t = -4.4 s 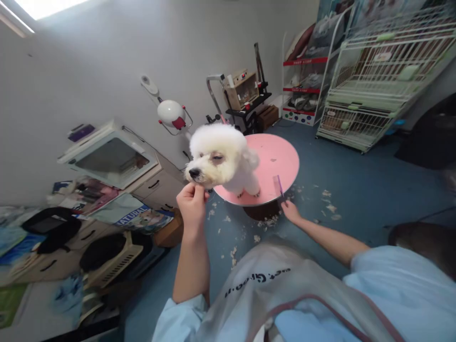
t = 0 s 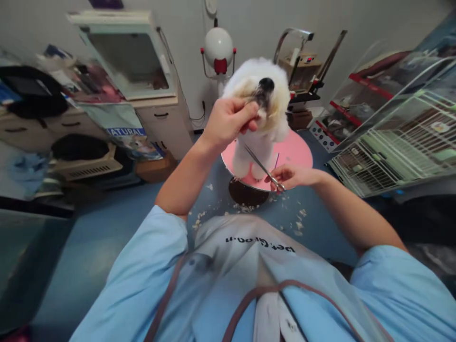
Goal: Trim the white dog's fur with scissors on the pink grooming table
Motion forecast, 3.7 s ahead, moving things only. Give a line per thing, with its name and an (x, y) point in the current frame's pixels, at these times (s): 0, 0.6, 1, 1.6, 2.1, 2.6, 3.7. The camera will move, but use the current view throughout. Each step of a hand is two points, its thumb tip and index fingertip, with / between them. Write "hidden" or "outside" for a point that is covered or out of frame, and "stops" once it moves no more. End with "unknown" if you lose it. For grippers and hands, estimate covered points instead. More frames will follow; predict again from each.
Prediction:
white fluffy dog: (255, 116) (246, 131) (247, 129) (254, 128) (252, 128) stops
metal grooming scissors: (265, 169) (261, 156) (261, 160) (262, 162) (259, 163) (258, 165) (256, 162)
left hand: (259, 101)/(257, 120) (275, 95)/(265, 110) (285, 96)/(275, 113) (292, 97)/(288, 114) (291, 90)/(287, 113) (289, 90)/(279, 110) (283, 91)/(275, 108)
right hand: (280, 191)/(267, 185) (270, 179)/(264, 174) (266, 183)/(262, 179) (264, 186)/(260, 179) (265, 184)/(258, 180) (258, 187)/(255, 180) (254, 185)/(251, 176)

